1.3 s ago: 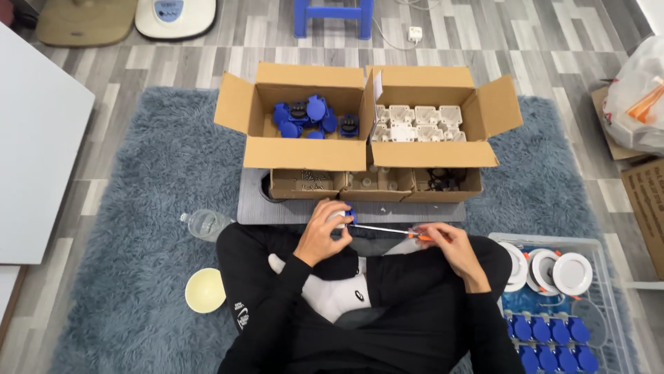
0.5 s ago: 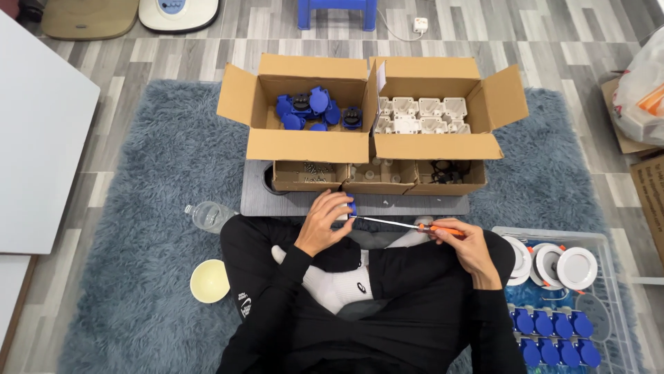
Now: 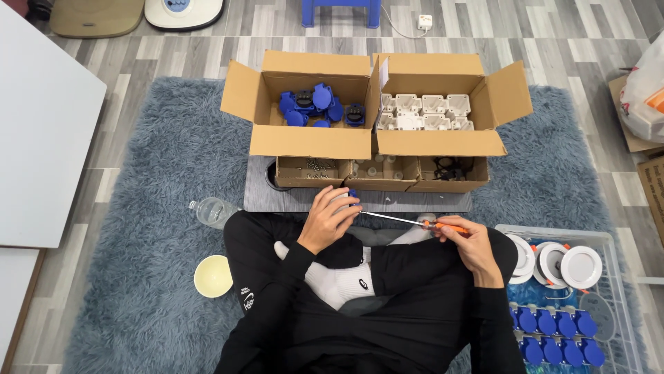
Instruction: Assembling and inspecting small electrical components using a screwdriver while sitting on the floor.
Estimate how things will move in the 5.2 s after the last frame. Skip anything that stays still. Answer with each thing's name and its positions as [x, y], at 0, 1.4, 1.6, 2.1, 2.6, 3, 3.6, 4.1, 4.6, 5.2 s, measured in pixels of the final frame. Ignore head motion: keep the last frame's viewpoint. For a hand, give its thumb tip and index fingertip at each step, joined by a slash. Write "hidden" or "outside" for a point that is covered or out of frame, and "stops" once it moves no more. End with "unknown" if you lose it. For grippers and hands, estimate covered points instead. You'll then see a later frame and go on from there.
orange-handled screwdriver: [417, 222] [385, 299] [384, 301] [386, 300] [416, 289] [416, 289] [416, 287] hidden hidden [410, 289]
blue socket with flip lid and black core: [353, 197] [353, 200] [353, 200] [354, 201] [349, 201] [345, 202] [343, 210] [369, 258] [362, 254] [335, 245]
black rubber gasket ring: hidden hidden hidden hidden hidden hidden hidden hidden [378, 249] [455, 148]
left hand: [356, 211]/[362, 206] [304, 168]/[304, 169] [302, 170]/[302, 166] [353, 216]/[356, 194] [343, 217]/[352, 203] [348, 218]/[351, 195] [355, 224]/[349, 207] [382, 275]/[366, 253] [376, 268]/[358, 251] [350, 257]/[328, 240]
right hand: [441, 228]/[437, 220] [393, 298]/[389, 292] [396, 305]/[389, 299] [402, 303]/[391, 295] [428, 298]/[418, 291] [422, 300]/[417, 290] [417, 289]/[417, 276] [380, 248]/[370, 239] [387, 239]/[380, 239] [473, 149]/[471, 144]

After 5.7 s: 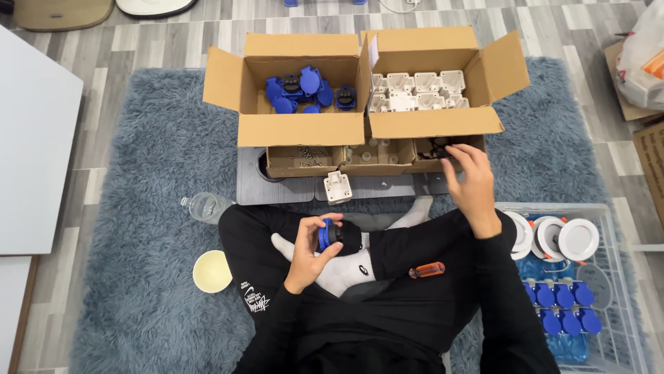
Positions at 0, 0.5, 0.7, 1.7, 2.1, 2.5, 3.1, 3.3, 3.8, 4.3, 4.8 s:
orange-handled screwdriver: [409, 273] [406, 273] [409, 276] [384, 264] [381, 265] [381, 268] [372, 271] [370, 271] [368, 271] [367, 272] [364, 275]
blue socket with flip lid and black core: [330, 236] [322, 234] [324, 235] [318, 245] [316, 245] [315, 246] [312, 244] [311, 242] stops
left hand: [343, 243]/[325, 228] [305, 226]/[321, 218] [306, 227]/[323, 218] [325, 238]/[325, 237] [324, 236]/[324, 238] [327, 238]/[326, 239] [325, 236]/[322, 241] [324, 232]/[322, 241] [323, 230]/[321, 240] stops
right hand: [442, 159]/[446, 149] [411, 279]/[413, 268] [413, 282]/[418, 274] [399, 279]/[395, 260] [397, 281]/[394, 261] [397, 283]/[392, 268] [387, 286]/[379, 275] [383, 286]/[374, 275] [379, 287]/[375, 271] [380, 287]/[373, 274] [380, 281]/[366, 284]

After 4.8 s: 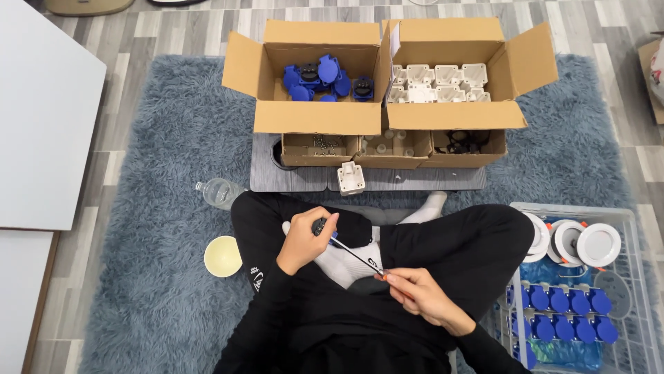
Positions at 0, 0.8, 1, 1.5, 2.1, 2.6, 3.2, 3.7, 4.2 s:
right hand: [390, 277]/[375, 279] [384, 279]/[382, 261] [389, 275]/[374, 279] [381, 282]/[376, 271] [382, 280]/[372, 272] [385, 283]/[376, 274] [383, 282]/[374, 272] [377, 283]/[372, 267] [378, 282]/[366, 276]

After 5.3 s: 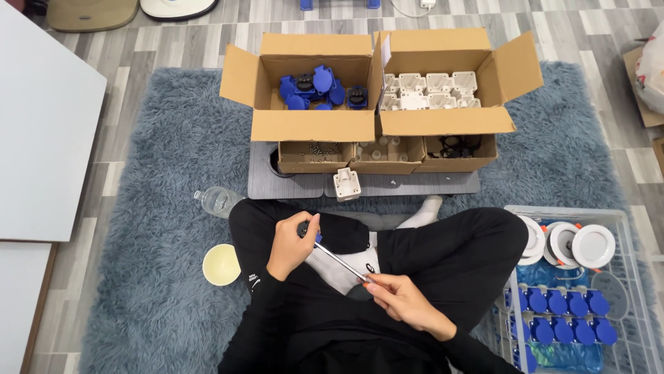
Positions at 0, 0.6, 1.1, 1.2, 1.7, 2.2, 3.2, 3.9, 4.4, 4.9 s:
orange-handled screwdriver: [359, 275] [371, 277] [387, 283] [386, 280] [412, 267] stops
blue socket with flip lid and black core: [307, 231] [294, 225] [314, 232] [316, 232] [351, 252] [355, 261] stops
left hand: [318, 220]/[317, 231] [312, 226]/[303, 217] [330, 240]/[324, 219] [325, 229]/[328, 220] [343, 235]/[363, 237] [341, 236]/[362, 252] [347, 231]/[366, 254] [351, 235]/[367, 259] [349, 234]/[371, 265] [357, 233]/[376, 249]
right hand: [372, 288]/[358, 283] [392, 290]/[387, 277] [411, 290]/[404, 280] [405, 287]/[402, 279] [349, 271]/[351, 235] [356, 268]/[354, 242] [344, 285]/[352, 247] [350, 283]/[354, 246] [383, 243]/[362, 239] [348, 275]/[357, 241]

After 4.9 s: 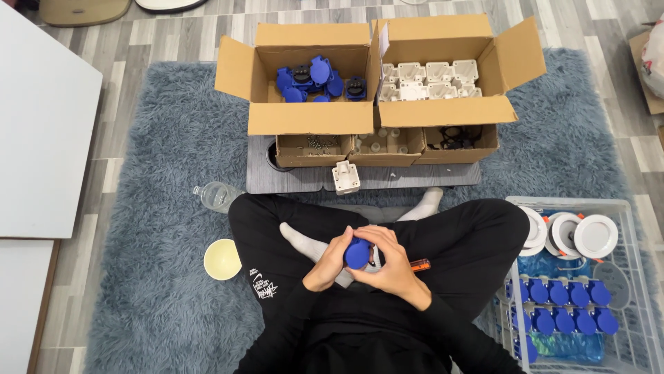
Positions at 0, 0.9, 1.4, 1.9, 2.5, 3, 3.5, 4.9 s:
blue socket with flip lid and black core: [357, 253] [318, 74] [285, 84] stops
left hand: [355, 226]/[374, 241] [326, 82]/[322, 53] [322, 128]/[319, 115] [338, 187]/[335, 176] [351, 183]/[329, 157] [364, 182]/[335, 150] [363, 186]/[342, 157] [362, 193]/[352, 162]

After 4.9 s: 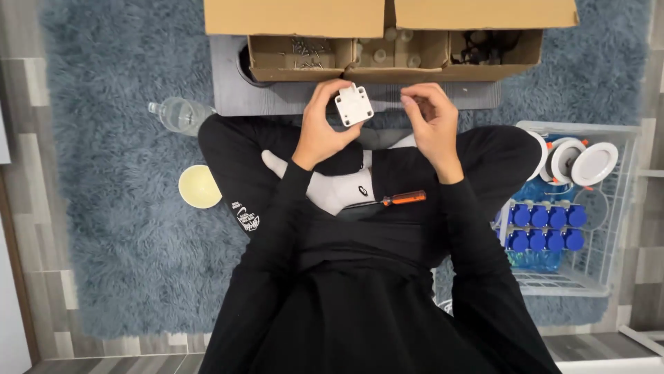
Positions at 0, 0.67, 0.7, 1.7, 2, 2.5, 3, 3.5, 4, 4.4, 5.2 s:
right hand: [404, 96]/[402, 91] [359, 116]/[356, 116] [358, 119]/[355, 117] [354, 122]/[350, 124] [354, 123]/[350, 125] [359, 117]/[353, 115] [367, 105]/[361, 103] stops

